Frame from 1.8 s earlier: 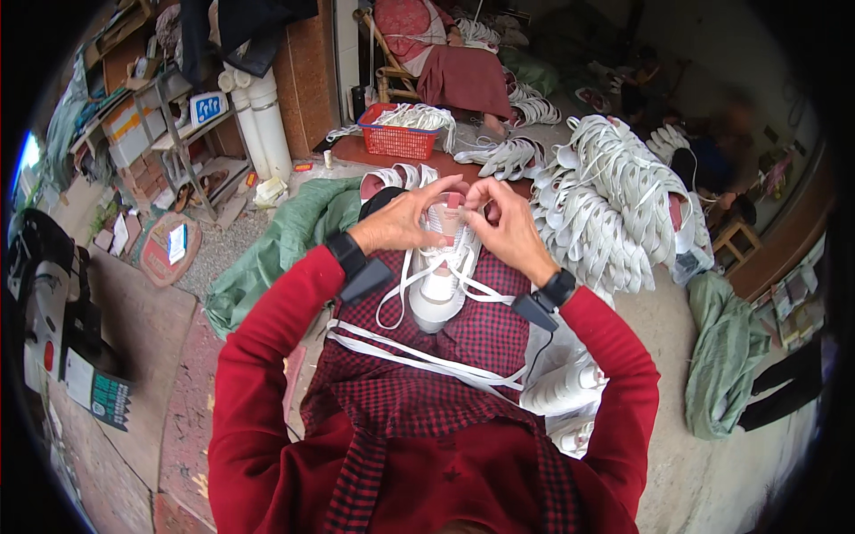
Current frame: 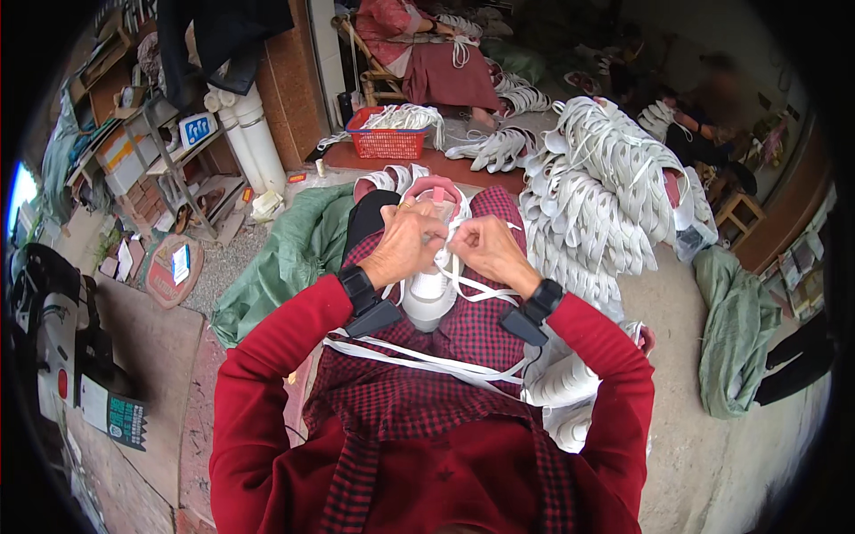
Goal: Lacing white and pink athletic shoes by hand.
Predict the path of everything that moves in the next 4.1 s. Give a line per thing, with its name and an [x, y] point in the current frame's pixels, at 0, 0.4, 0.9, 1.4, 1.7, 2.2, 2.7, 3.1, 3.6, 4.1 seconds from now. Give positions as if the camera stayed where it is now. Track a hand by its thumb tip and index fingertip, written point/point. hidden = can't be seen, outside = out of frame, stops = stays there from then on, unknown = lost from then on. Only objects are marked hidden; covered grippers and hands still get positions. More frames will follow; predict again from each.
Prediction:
flat white shoelace: [448, 267] [447, 263] [447, 262] [431, 254] [431, 256] [448, 252] [433, 250] stops
left hand: [437, 247]/[440, 240] [438, 244]/[440, 240] [437, 246]/[441, 240] [384, 238]/[382, 235] [409, 231]/[409, 227] [443, 237]/[443, 232] [425, 235]/[424, 229] [424, 246]/[422, 240] [423, 235]/[431, 202] [428, 239]/[433, 198]
right hand: [451, 246]/[457, 245] [465, 245]/[465, 213] [461, 246]/[464, 224] [456, 231]/[453, 216] [431, 235]/[435, 232] [465, 245]/[458, 243] [456, 238]/[455, 233] [451, 238]/[450, 233] [443, 238]/[446, 237] [449, 236]/[454, 227]

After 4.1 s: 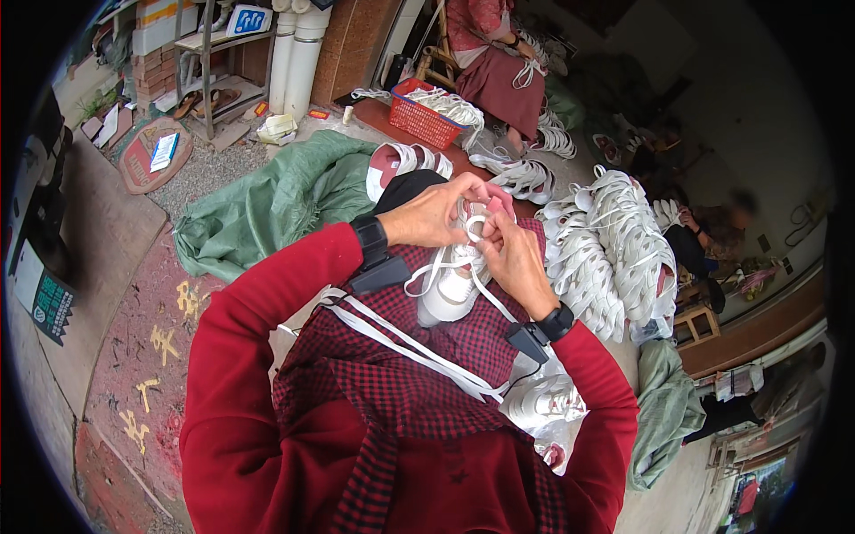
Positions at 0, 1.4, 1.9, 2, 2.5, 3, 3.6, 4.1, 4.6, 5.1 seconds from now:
flat white shoelace: [458, 255] [465, 259] [463, 259] [464, 257] [465, 255] [464, 258] [457, 254] [439, 242] [458, 248] [462, 246]
left hand: [465, 239]/[484, 203] [459, 246]/[460, 239] [457, 243]/[460, 235] [459, 243]/[461, 234] [456, 239]/[459, 234] [457, 239]/[457, 235] [416, 196]/[403, 193] [346, 173]/[337, 175] [355, 172]/[356, 160] [436, 218]/[438, 215]
right hand: [481, 243]/[490, 237] [480, 253]/[488, 245] [480, 254]/[488, 253] [477, 249]/[486, 248] [489, 256]/[490, 244] [472, 249]/[483, 244] [488, 244]/[493, 222] [487, 227]/[488, 234] [509, 274]/[503, 260] [504, 253]/[506, 247]

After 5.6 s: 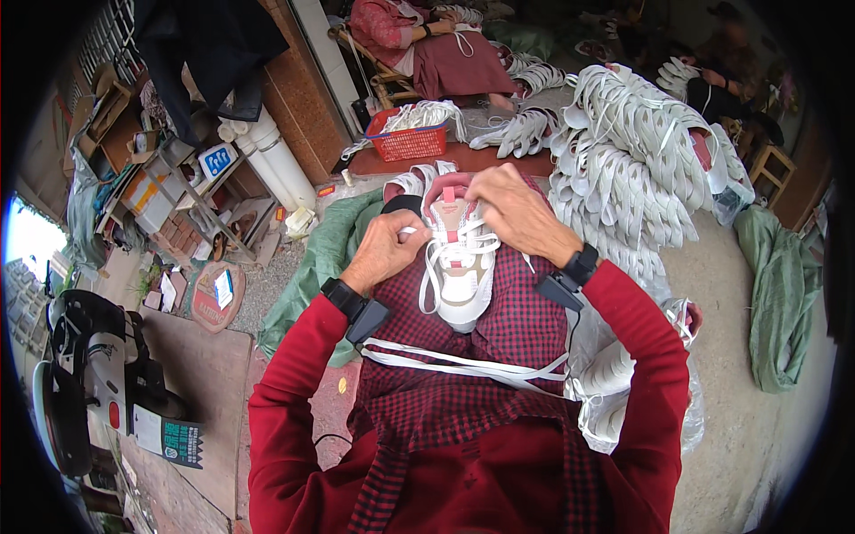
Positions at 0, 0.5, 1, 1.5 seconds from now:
flat white shoelace: [457, 248] [447, 249] [451, 249] [476, 231]
left hand: [427, 235]/[420, 235] [403, 233]/[390, 217] [426, 253]/[432, 253] [440, 257]/[435, 242]
right hand: [493, 207]/[477, 195] [472, 231]/[472, 225] [474, 220]/[477, 214] [659, 152]/[663, 148]

